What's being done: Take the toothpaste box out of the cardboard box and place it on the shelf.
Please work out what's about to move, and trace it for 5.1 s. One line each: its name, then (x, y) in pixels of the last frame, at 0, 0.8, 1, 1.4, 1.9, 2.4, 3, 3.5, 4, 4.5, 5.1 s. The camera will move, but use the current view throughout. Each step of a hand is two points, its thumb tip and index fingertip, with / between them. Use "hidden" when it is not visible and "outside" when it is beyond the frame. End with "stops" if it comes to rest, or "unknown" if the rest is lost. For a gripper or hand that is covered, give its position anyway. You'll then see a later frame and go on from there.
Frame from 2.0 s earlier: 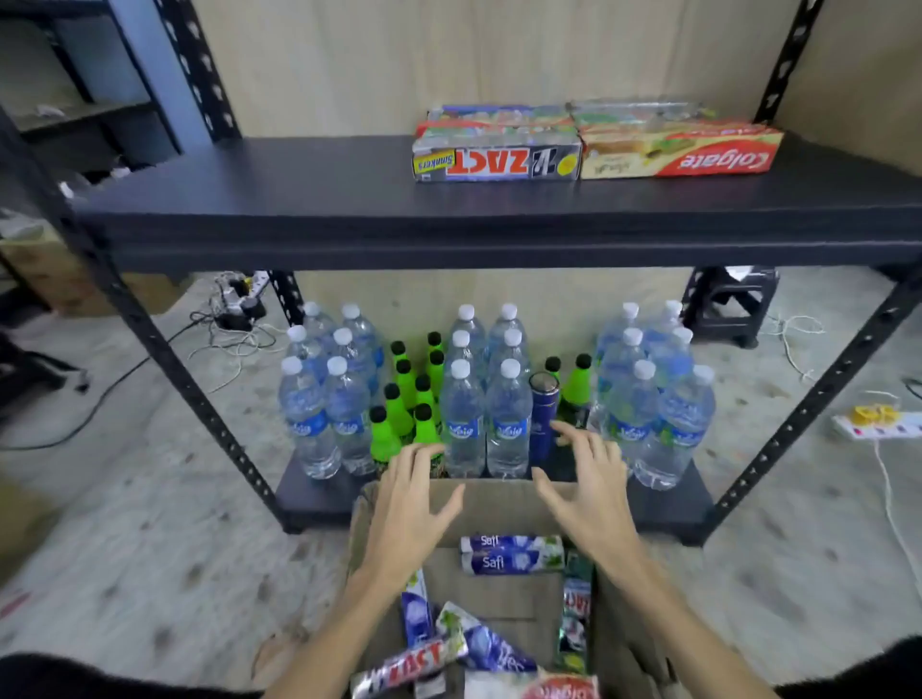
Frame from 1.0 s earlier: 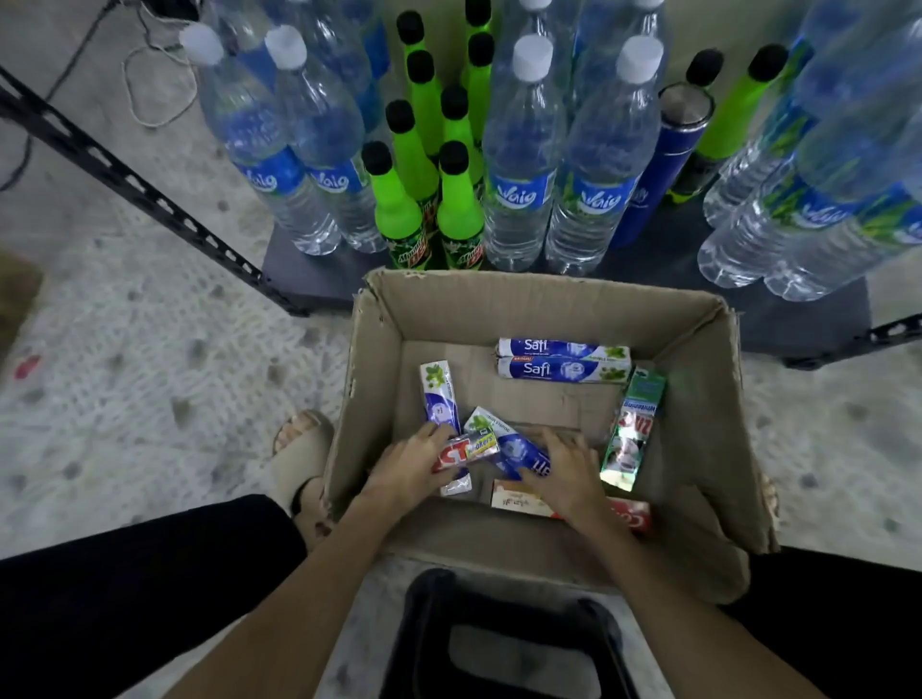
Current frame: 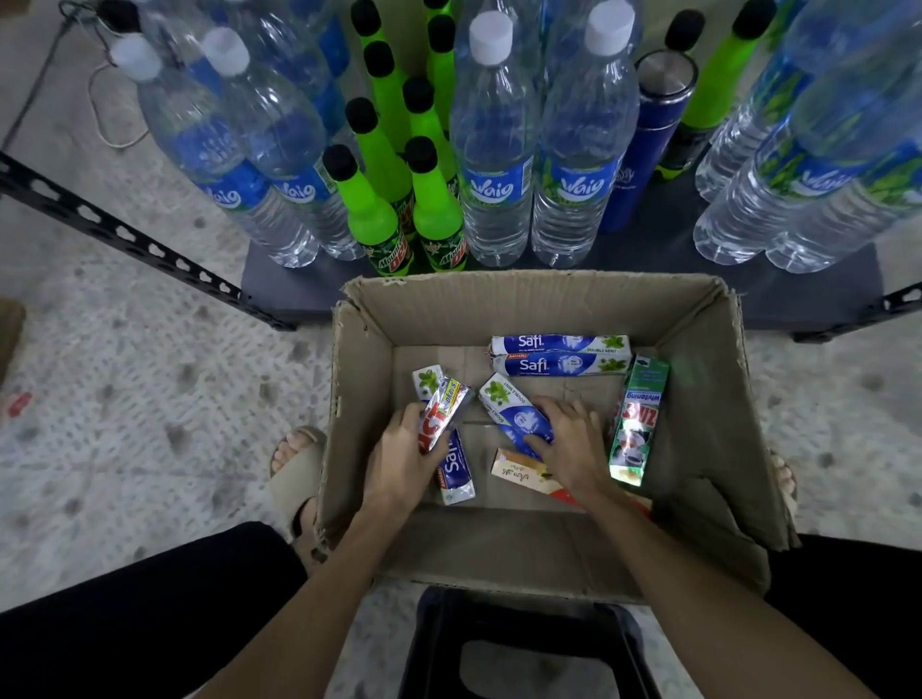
silver Zact Smokers toothpaste box: (438, 417) (422, 398) (422, 377) (402, 281) hidden hidden hidden hidden hidden hidden hidden
blue Safi toothpaste twin pack: (519, 417) (505, 396) (519, 383) (736, 289) hidden hidden hidden hidden hidden hidden hidden
left hand: (447, 432)/(429, 414) (434, 420)/(413, 391) (429, 405)/(405, 357) (406, 323)/(381, 207) unknown
right hand: (525, 434)/(537, 395) (514, 437)/(527, 380) (534, 427)/(540, 363) (783, 383)/(775, 244) unknown

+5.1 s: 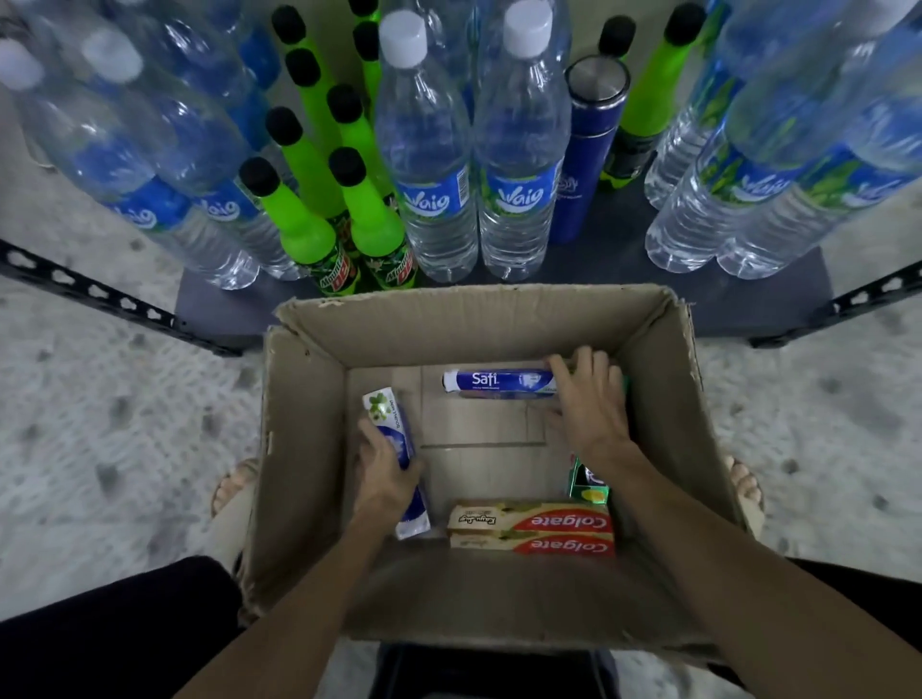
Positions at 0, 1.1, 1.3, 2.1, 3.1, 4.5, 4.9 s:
blue Safi toothpaste box: (395, 461) (343, 416) (131, 426) hidden hidden hidden hidden
blue Safi toothpaste twin pack: (516, 382) (548, 364) (658, 287) hidden hidden hidden hidden
green Zact toothpaste box: (594, 468) (594, 468) (594, 468) hidden hidden (615, 444) (610, 430)
left hand: (421, 463)/(374, 419) (372, 443)/(344, 358) (301, 409)/(208, 270) unknown
right hand: (553, 420)/(558, 366) (581, 409)/(594, 331) (785, 413)/(767, 224) unknown

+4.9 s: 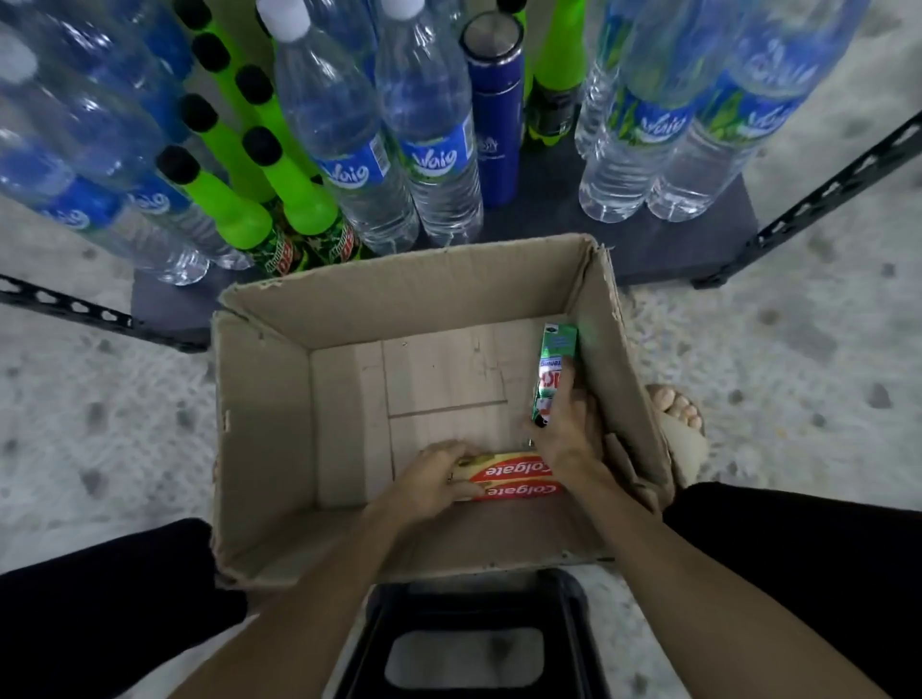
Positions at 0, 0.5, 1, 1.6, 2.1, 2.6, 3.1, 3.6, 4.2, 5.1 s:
red and cream Colgate toothpaste pack: (497, 477) (436, 442) (383, 399) hidden hidden hidden hidden hidden hidden hidden
green Zact toothpaste box: (553, 378) (513, 365) (512, 204) hidden hidden hidden hidden hidden hidden hidden
left hand: (484, 490)/(483, 455) (422, 462)/(414, 425) (342, 452)/(323, 356) unknown
right hand: (523, 421)/(574, 358) (510, 408)/(537, 357) (532, 343)/(568, 206) unknown

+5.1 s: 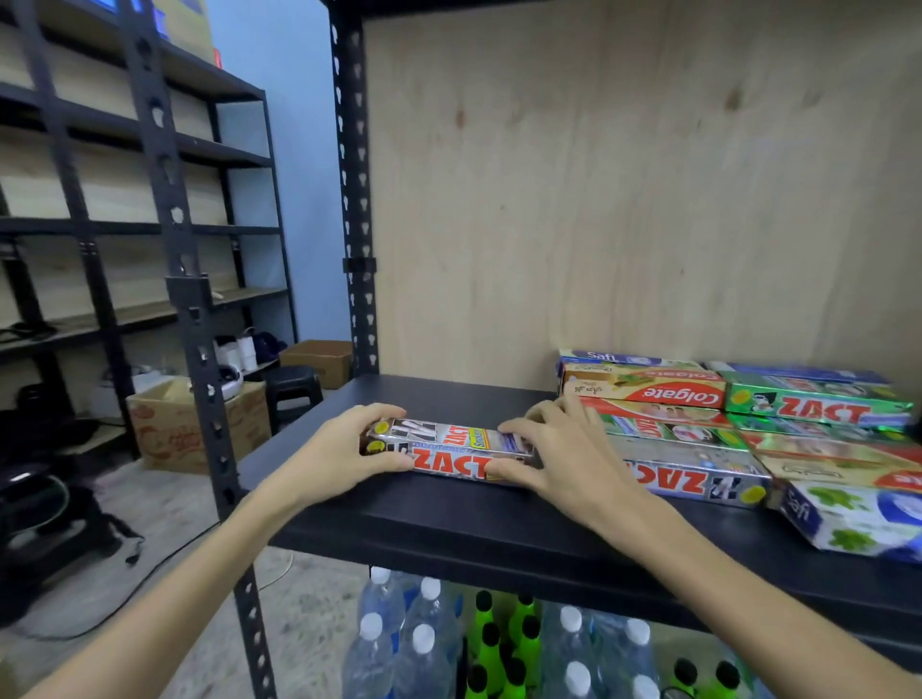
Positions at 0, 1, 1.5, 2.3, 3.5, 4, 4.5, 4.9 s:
silver Zact Smokers toothpaste box: (448, 450) (427, 374) stops
silver Zact Smokers toothpaste box: (684, 473) (684, 473) (684, 473) (640, 462) (429, 416) (427, 392) (420, 385) (418, 387)
left hand: (414, 460)/(406, 415) (404, 380)/(383, 361) (416, 392)/(399, 360) (596, 470)/(594, 430) (368, 390)/(359, 398) (384, 372)/(367, 367) (393, 391)/(379, 365) (394, 393)/(361, 355)
right hand: (488, 457)/(498, 419) (453, 384)/(479, 347) (454, 390)/(485, 356) (637, 478)/(688, 458) (466, 388)/(470, 415) (447, 403)/(468, 365) (443, 395)/(460, 376) (445, 395)/(471, 375)

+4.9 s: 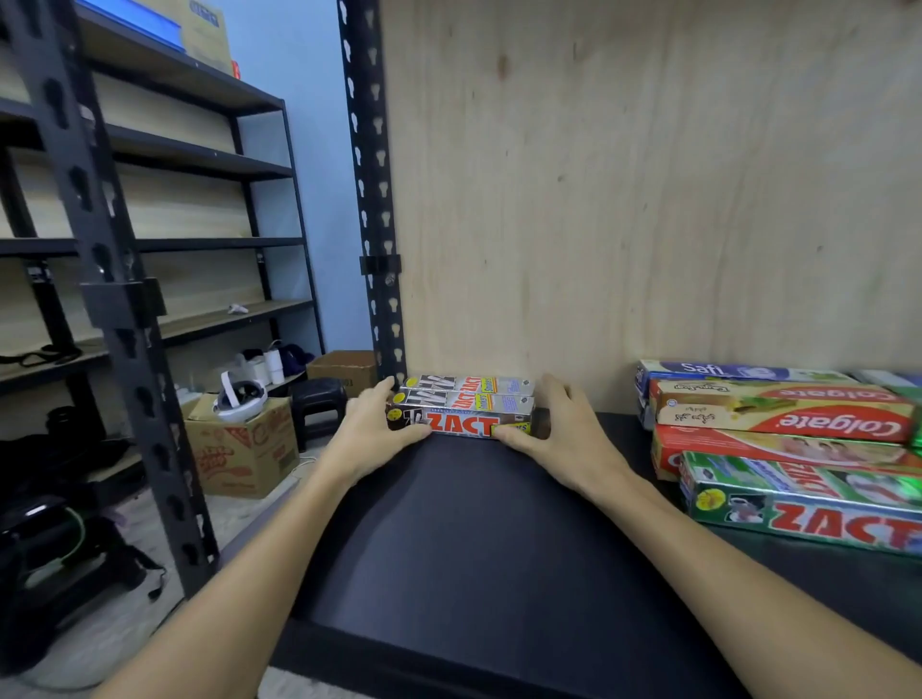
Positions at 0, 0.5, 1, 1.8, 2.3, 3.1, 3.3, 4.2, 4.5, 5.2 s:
green Zact toothpaste box: outside outside outside outside outside outside (863, 521) (875, 540) stops
left hand: (429, 424)/(387, 376) (562, 488)/(520, 422) outside/(873, 482) outside outside (917, 487)/(862, 429) (818, 543)/(742, 491) outside/(861, 412) outside/(904, 363) outside
right hand: (497, 429)/(529, 399) (643, 495)/(681, 421) outside outside outside outside outside outside outside outside

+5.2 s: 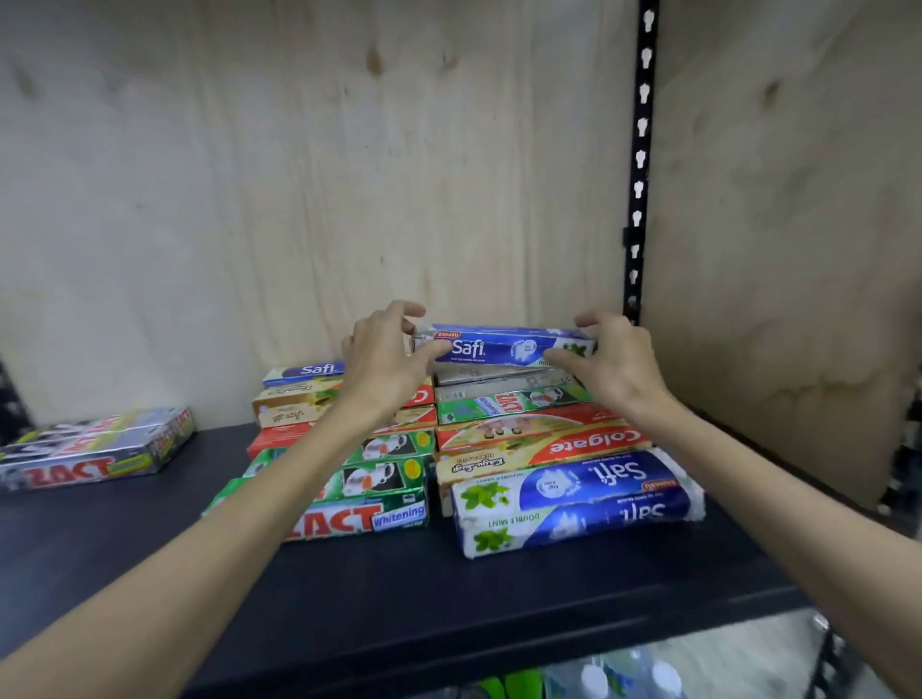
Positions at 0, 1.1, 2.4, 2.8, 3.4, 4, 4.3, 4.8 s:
blue Safi toothpaste twin pack: (504, 346) (316, 549) (339, 545) stops
silver Zact Smokers toothpaste box: (504, 386) (504, 386) (506, 367) (515, 327) (274, 418) outside (5, 534) (24, 496)
left hand: (447, 336)/(421, 311) (222, 585)/(204, 503) (481, 380)/(463, 346) (475, 332)/(474, 327) (181, 382)/(200, 393) outside outside outside
right hand: (545, 349)/(578, 321) (375, 564)/(441, 466) (528, 362)/(544, 343) (542, 304)/(568, 290) (335, 430)/(357, 383) (76, 509)/(131, 484) (26, 555)/(88, 510) (72, 499)/(136, 450)

